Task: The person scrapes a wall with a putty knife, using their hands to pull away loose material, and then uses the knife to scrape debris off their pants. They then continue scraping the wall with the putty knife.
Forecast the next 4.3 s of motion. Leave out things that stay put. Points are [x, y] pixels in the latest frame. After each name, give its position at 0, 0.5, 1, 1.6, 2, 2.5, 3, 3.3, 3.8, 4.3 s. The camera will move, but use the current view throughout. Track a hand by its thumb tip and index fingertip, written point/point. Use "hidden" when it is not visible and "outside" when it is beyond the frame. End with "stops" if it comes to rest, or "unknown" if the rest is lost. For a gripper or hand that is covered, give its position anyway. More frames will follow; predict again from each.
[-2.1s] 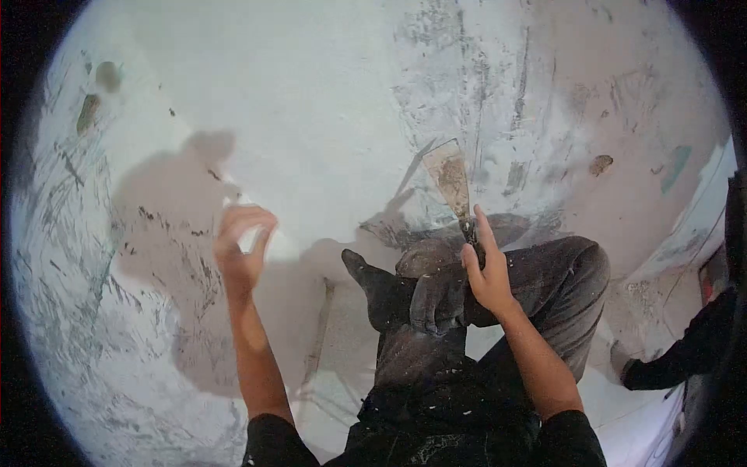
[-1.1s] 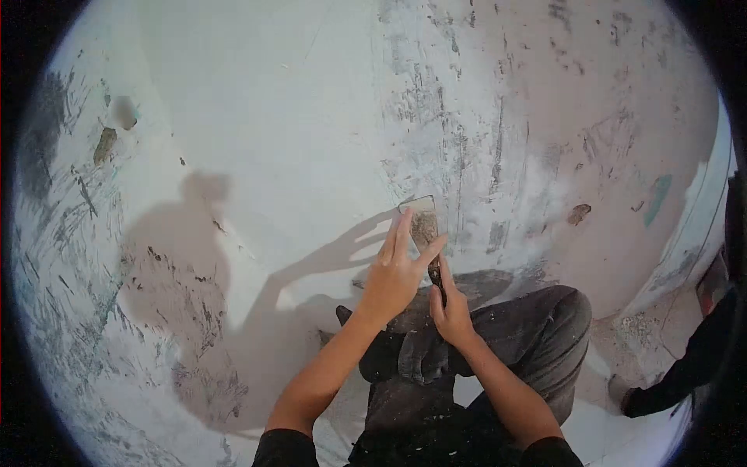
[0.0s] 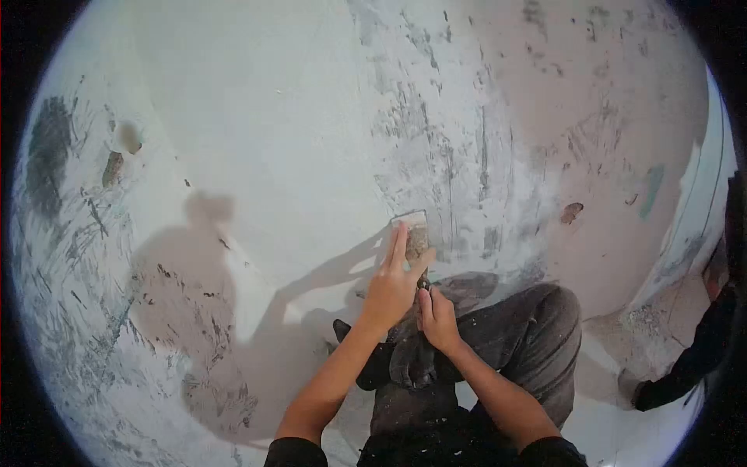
right hand: [422, 292]/[422, 304] [416, 286]/[414, 300] [415, 283]/[412, 298] [423, 286]/[420, 299] [416, 283]/[411, 297] [417, 285]/[415, 304] [413, 273]/[408, 289] [428, 283]/[427, 301] [419, 283]/[416, 299] [420, 282]/[419, 299]

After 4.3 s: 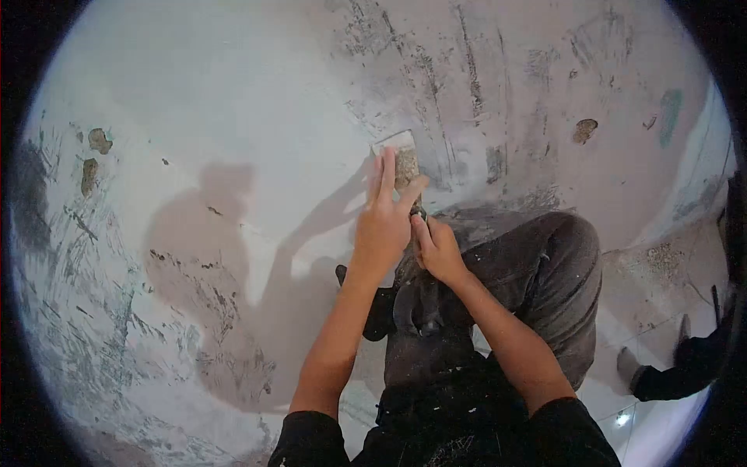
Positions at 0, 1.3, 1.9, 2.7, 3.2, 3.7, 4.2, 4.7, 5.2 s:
metal putty knife with black handle: [407, 175] [409, 170] [404, 167] [402, 170] [402, 171] [397, 145] [426, 188] [404, 177] [406, 172]
left hand: [407, 209]/[421, 182] [405, 203]/[424, 179] [399, 201]/[418, 174] [396, 197]/[416, 176] [397, 197]/[416, 180] [386, 180]/[406, 157] [373, 180]/[377, 136] [383, 197]/[378, 156] [387, 193]/[382, 152]
right hand: [416, 216]/[418, 236] [416, 211]/[419, 234] [415, 212]/[417, 234] [409, 212]/[412, 231] [409, 213]/[412, 234] [399, 193]/[399, 217] [429, 222]/[428, 246] [416, 210]/[416, 234] [413, 210]/[412, 236]

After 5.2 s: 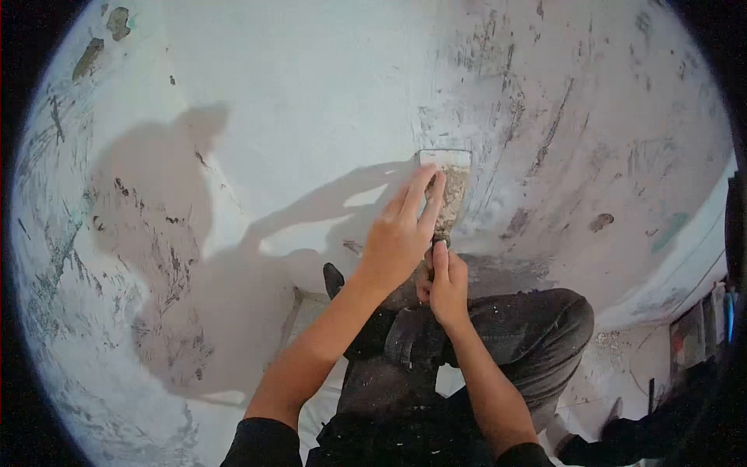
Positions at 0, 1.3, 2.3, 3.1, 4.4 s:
metal putty knife with black handle: [449, 204] [444, 196] [447, 195] [449, 193] [446, 186]
left hand: [421, 218]/[439, 175] [411, 213]/[432, 167] [422, 194]/[458, 157] [424, 193]/[460, 157] [423, 184]/[456, 144]
right hand: [440, 244]/[426, 269] [434, 234]/[422, 262] [442, 232]/[432, 259] [441, 230]/[433, 258] [437, 225]/[426, 255]

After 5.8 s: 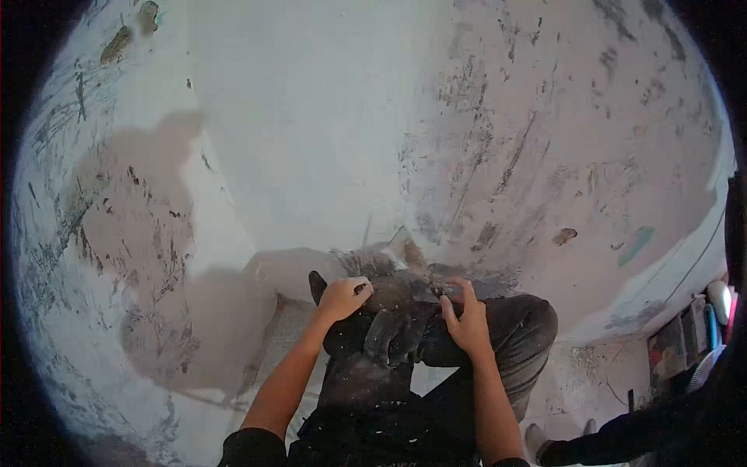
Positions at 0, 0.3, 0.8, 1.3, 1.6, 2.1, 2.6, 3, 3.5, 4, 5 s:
metal putty knife with black handle: [419, 264] [407, 288] [447, 253] [431, 215] [408, 223] [450, 200] [412, 197] [429, 195] [397, 210] [424, 198] [436, 210]
left hand: [370, 288]/[368, 288] [378, 275]/[373, 258] [412, 244]/[414, 237] [382, 259]/[387, 263] [384, 261]/[390, 264] [386, 260]/[391, 264] [391, 266]/[395, 271] [393, 267]/[395, 272] [398, 275]/[400, 278] stops
right hand: [443, 300]/[450, 281] [436, 303]/[441, 284] [512, 233]/[484, 241] [500, 203]/[478, 234] [456, 202]/[445, 233] [535, 208]/[502, 230] [492, 191]/[467, 215] [530, 199]/[493, 220] [448, 182]/[433, 208] [505, 192]/[475, 216] [512, 224]/[474, 241]

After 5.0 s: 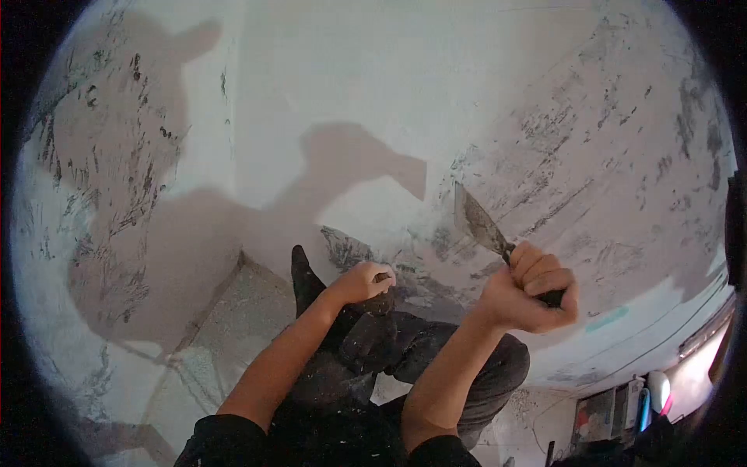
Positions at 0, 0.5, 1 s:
metal putty knife with black handle: [498, 243] [485, 229] [490, 231]
right hand: [568, 284]/[527, 287] [561, 261]/[522, 271] [564, 255]/[528, 270]

